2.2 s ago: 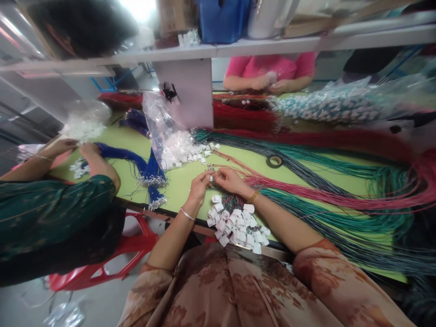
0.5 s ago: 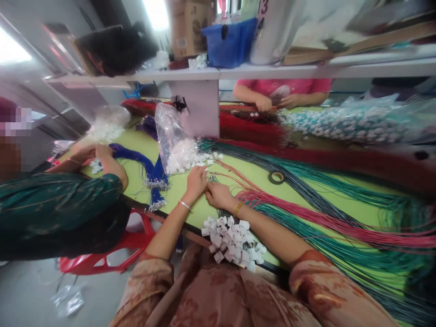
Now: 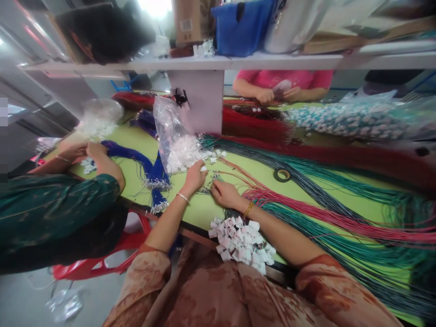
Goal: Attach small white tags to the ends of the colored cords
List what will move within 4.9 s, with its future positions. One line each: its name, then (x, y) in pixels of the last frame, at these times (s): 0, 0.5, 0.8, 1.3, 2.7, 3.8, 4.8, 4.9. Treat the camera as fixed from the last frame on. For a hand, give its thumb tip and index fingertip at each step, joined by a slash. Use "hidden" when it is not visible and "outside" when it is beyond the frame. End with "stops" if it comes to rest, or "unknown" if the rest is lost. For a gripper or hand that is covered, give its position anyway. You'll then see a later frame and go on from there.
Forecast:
small white plastic tag: (204, 169) (208, 184) (207, 184) (209, 186) (213, 182) stops
left hand: (207, 171)/(206, 166) (209, 179)/(207, 182) (208, 180)/(206, 183) (211, 183)/(207, 185) (214, 178)/(213, 179) stops
right hand: (212, 189)/(213, 191) (215, 188)/(215, 189) (215, 190)/(216, 191) (213, 189)/(214, 192) (223, 186)/(224, 189) (228, 169)/(227, 171) (223, 182)/(226, 187) (223, 183)/(226, 187)

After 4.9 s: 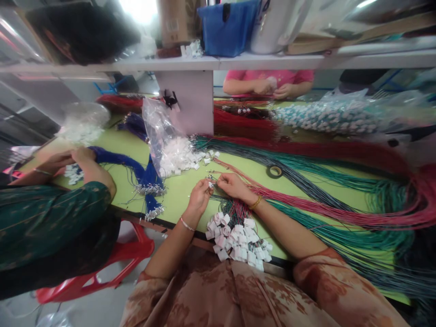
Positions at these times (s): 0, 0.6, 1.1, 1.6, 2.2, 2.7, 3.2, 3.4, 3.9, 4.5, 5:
small white plastic tag: (211, 184) (211, 187) (255, 225) hidden hidden hidden hidden hidden hidden hidden hidden
small white plastic tag: hidden hidden hidden (198, 168) (200, 173) (207, 180) (209, 185) (205, 186) (208, 183) stops
left hand: (210, 180)/(209, 182) (212, 180)/(209, 185) (258, 234)/(262, 235) (199, 169)/(200, 169) (203, 174)/(200, 171) (207, 180)/(205, 177) (210, 184)/(209, 182) (206, 186)/(207, 183) (209, 179)/(208, 180) (209, 178)/(207, 179) (212, 181)/(210, 182)
right hand: (219, 183)/(221, 187) (215, 187)/(217, 191) (213, 191)/(215, 192) (214, 186)/(213, 189) (213, 181)/(214, 184) (215, 183)/(216, 186) (211, 186)/(214, 191) (215, 181)/(216, 184) (217, 175)/(217, 177) (218, 186)/(219, 187) (215, 186)/(218, 191)

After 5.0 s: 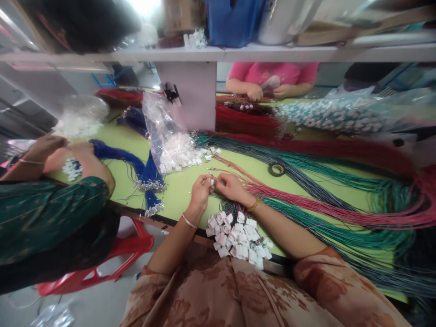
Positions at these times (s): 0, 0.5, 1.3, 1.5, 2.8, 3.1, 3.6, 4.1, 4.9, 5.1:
small white plastic tag: hidden hidden hidden hidden hidden (202, 175) (198, 175) (207, 180) (206, 185) (206, 180)
left hand: (213, 178)/(211, 179) (210, 178)/(209, 179) (211, 177)/(210, 178) (212, 177)/(210, 178) (204, 165)/(206, 163) (205, 175)/(202, 176) (201, 170)/(197, 172) (208, 170)/(210, 177) (209, 183)/(208, 186) (209, 181)/(208, 181)
right hand: (216, 184)/(219, 188) (223, 167)/(223, 170) (220, 180)/(222, 183) (220, 181)/(222, 184) (213, 190)/(213, 191) (216, 189)/(214, 189) (212, 184)/(212, 185) (215, 184)/(217, 187) (218, 180)/(220, 182) (221, 178)/(220, 181)

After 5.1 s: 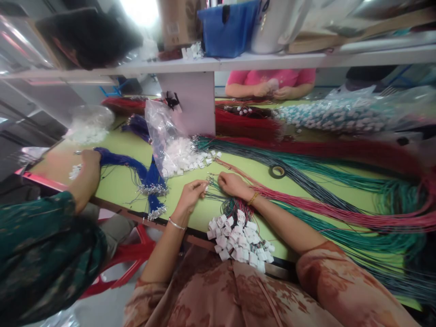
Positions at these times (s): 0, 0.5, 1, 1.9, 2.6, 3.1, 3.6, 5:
small white plastic tag: (206, 183) (211, 181) (212, 181) (208, 183) (211, 182) (213, 185) hidden (213, 192)
left hand: (209, 184)/(208, 184) (212, 177)/(209, 180) (212, 179)/(210, 181) (211, 181)/(209, 184) (211, 179)/(210, 182) (215, 181)/(212, 185) (227, 194)/(232, 191) (201, 173)/(201, 177)
right hand: (221, 181)/(221, 184) (215, 175)/(216, 176) (220, 185)/(221, 186) (220, 171)/(220, 172) (218, 184)/(221, 187) (218, 187)/(222, 189) (209, 195)/(209, 197) (208, 181)/(210, 184)

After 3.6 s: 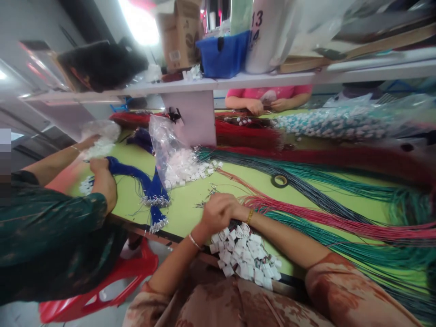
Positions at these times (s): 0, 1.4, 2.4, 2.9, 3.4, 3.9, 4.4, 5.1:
small white plastic tag: hidden (203, 188) (206, 195) (207, 192) (208, 192) (209, 192) stops
left hand: (229, 205)/(235, 202) (202, 183)/(203, 187) (209, 190)/(207, 196) (207, 187)/(208, 188) (207, 187)/(208, 188) (210, 189)/(210, 189) stops
right hand: (212, 205)/(212, 208) (210, 191)/(212, 194) (215, 189)/(217, 194) (219, 189)/(218, 191) (218, 196)/(218, 199) (216, 195)/(218, 197) (216, 191)/(217, 196) (213, 185)/(213, 188)

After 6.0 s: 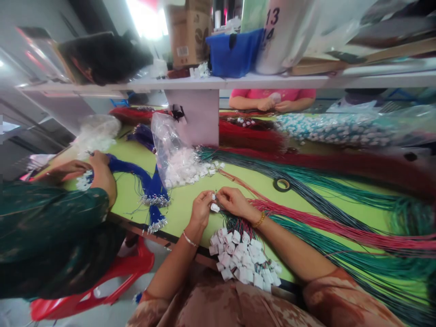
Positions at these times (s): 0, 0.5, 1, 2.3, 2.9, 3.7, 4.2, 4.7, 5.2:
small white plastic tag: (213, 196) (222, 217) hidden hidden hidden hidden hidden hidden hidden
small white plastic tag: hidden hidden (195, 178) (210, 196) (207, 201) (210, 198) (214, 196) stops
left hand: (214, 193)/(213, 194) (238, 214)/(237, 212) (200, 184)/(201, 183) (212, 193)/(211, 194) (209, 198)/(209, 201) (212, 193)/(211, 195) (214, 193)/(214, 193) (213, 192)/(213, 193) (217, 194)/(217, 193)
right hand: (219, 197)/(221, 202) (219, 194)/(221, 199) (215, 204)/(216, 203) (214, 199)/(217, 203) (221, 193)/(221, 195) (222, 191)/(223, 193) (223, 193)/(224, 195) (222, 196)/(224, 201) (218, 198)/(222, 204)

